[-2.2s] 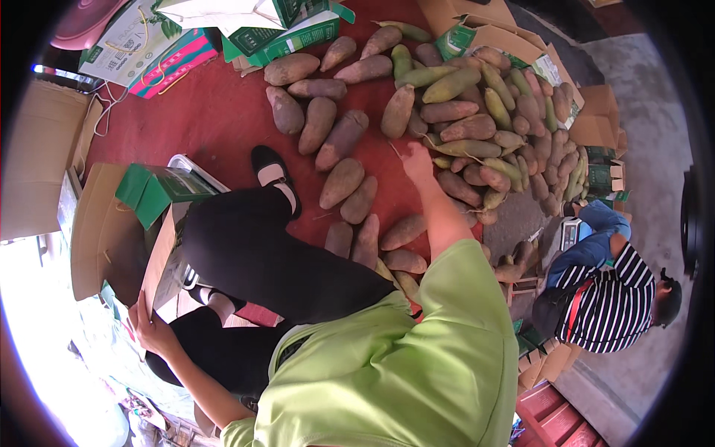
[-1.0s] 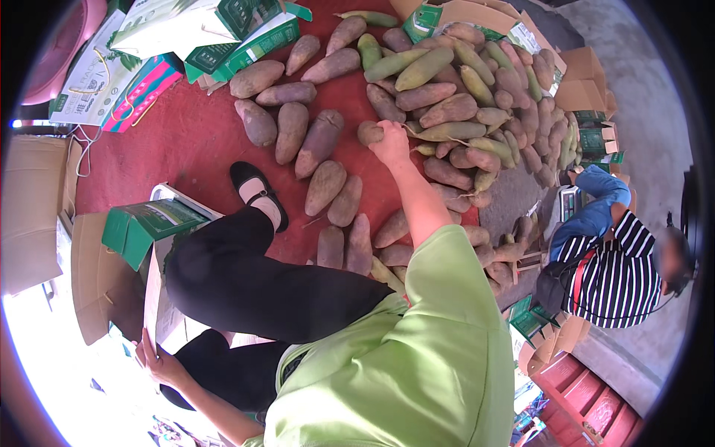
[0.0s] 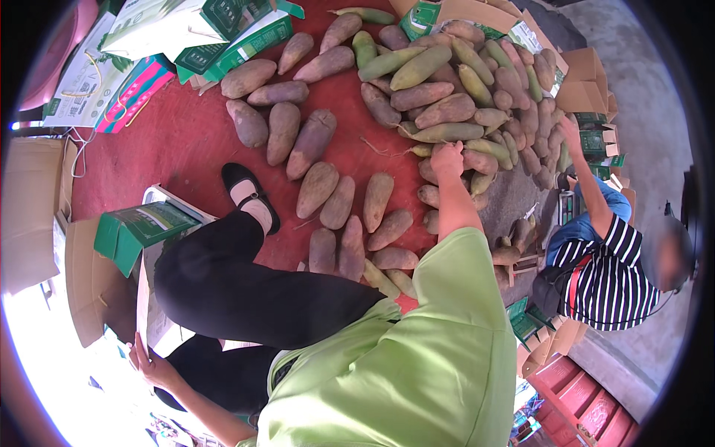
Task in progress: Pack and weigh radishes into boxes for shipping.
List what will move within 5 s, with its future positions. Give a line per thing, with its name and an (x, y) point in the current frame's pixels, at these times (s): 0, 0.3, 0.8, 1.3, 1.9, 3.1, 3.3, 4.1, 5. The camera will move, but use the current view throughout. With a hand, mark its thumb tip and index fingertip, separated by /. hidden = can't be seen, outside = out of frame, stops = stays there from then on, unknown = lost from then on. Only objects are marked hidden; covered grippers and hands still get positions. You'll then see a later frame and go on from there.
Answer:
large green radish: (447, 133) (447, 133) (474, 151) (341, 203) (308, 213) (89, 292) (135, 275) stops
open green and white cardboard box: (132, 272) (133, 272) (131, 272) (127, 274) (121, 277) (116, 319) (113, 312) (123, 326) (125, 299)
left hand: (144, 349)/(136, 334) (144, 348)/(135, 334) (146, 346)/(136, 332) (146, 344)/(136, 330) (148, 348)/(137, 332) (151, 345)/(143, 334) (150, 343)/(141, 334) (141, 349)/(125, 348) (140, 351)/(130, 348)
right hand: (439, 153)/(447, 148) (445, 155)/(449, 153) (433, 162)/(433, 165) (307, 242)/(307, 242) (324, 206)/(317, 199) (108, 322)/(81, 299) (116, 272)/(102, 269) (375, 220)/(369, 217) (402, 237)/(399, 232)

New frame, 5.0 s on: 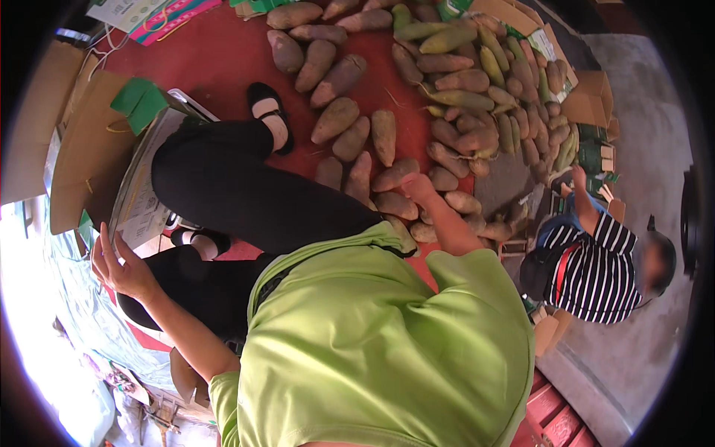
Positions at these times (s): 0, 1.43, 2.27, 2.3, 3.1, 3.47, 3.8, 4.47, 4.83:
small green radish: (436, 111) (436, 111) (436, 111) (436, 111) (404, 115) (412, 118) (409, 123) (379, 120) (385, 132)
open green and white cardboard box: (121, 165) (120, 163) (132, 166) (132, 167) (124, 159) (117, 168) (116, 180) (122, 177) (116, 182)
left hand: (115, 234)/(105, 224) (113, 239)/(99, 230) (114, 246)/(98, 238) (114, 245)/(98, 238) (112, 241)/(98, 233) (117, 241)/(99, 232) (115, 251)/(100, 243) (106, 257)/(94, 249) (105, 262)/(95, 255)
right hand: (405, 188)/(402, 184) (393, 159)/(392, 157) (414, 107)/(419, 108) (415, 106)/(420, 108) (393, 126)/(389, 124) (415, 135)/(414, 132) (426, 113)/(423, 113) (367, 136)/(367, 138) (362, 149)/(365, 152)

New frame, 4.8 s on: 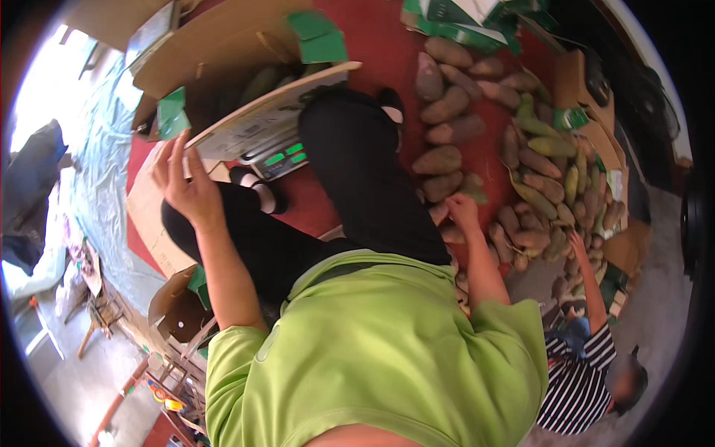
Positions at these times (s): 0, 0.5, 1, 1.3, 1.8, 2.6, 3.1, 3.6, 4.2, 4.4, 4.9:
small green radish: (475, 196) (470, 197) (466, 201) (469, 203) (467, 200) (466, 201) stops
left hand: (192, 147)/(187, 131) (170, 422)/(161, 428) unknown
right hand: (448, 199)/(448, 202) (438, 197)/(441, 200) (432, 205)/(434, 207) (434, 205)/(435, 207) (438, 205)/(438, 209) (431, 208)/(432, 210) (427, 213)/(428, 215) (427, 219)/(430, 221) (425, 220)/(422, 219) stops

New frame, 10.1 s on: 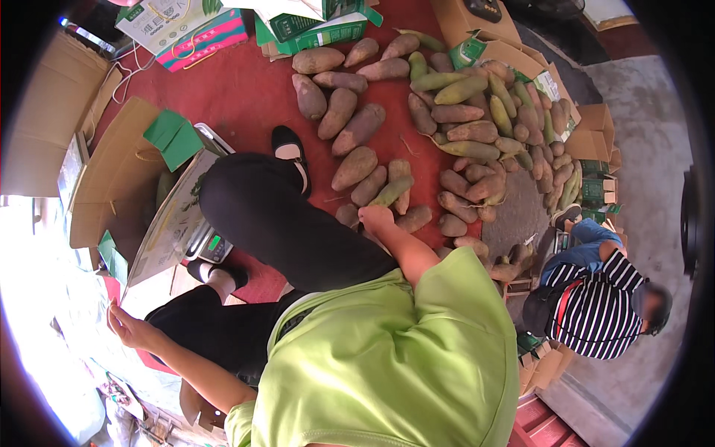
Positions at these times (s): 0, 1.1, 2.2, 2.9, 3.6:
small green radish: (392, 191) (395, 192) (408, 174) (385, 161) (366, 166)
left hand: (112, 307)/(114, 301) (112, 312)/(111, 304) (113, 314)/(114, 305) (114, 308)/(114, 300) (92, 281)/(100, 272)
right hand: (363, 218)/(364, 219) (369, 214)/(367, 215) (421, 157)/(419, 154) (385, 189)/(381, 185) (301, 81)/(307, 89)

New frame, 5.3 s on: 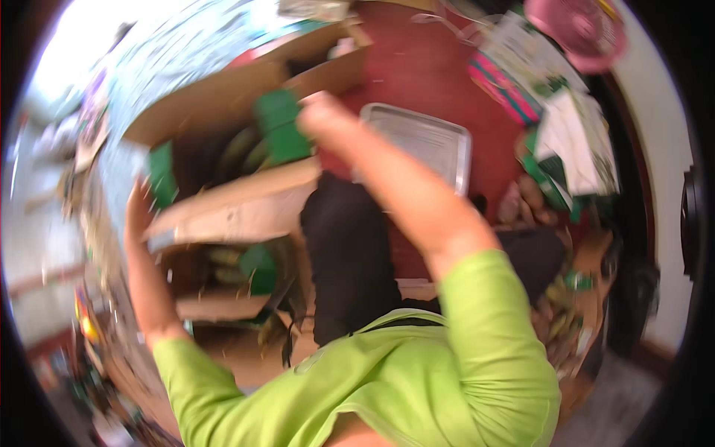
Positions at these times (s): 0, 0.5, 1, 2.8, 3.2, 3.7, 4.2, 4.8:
open green and white cardboard box: (229, 151) (279, 204) (279, 204) (279, 204) (279, 204) (279, 204) (279, 204) hidden
green and white printed radish box: (579, 143) (579, 143) (579, 143) (606, 188) (608, 168) (580, 178) (508, 132) (504, 172)
left hand: (136, 180)/(154, 176) (138, 190)/(137, 192) (167, 128)/(169, 117) (452, 167)/(465, 157) (508, 116)/(527, 87) (471, 48)/(458, 33) (460, 82)/(462, 69) (460, 163)/(462, 160)
right hand: (303, 124)/(298, 120) (278, 153)/(274, 153) (504, 126)/(500, 115) (586, 233)/(583, 229) (592, 244)/(592, 226) (601, 234)/(598, 182) (557, 216)/(555, 202) (491, 298)/(493, 294)

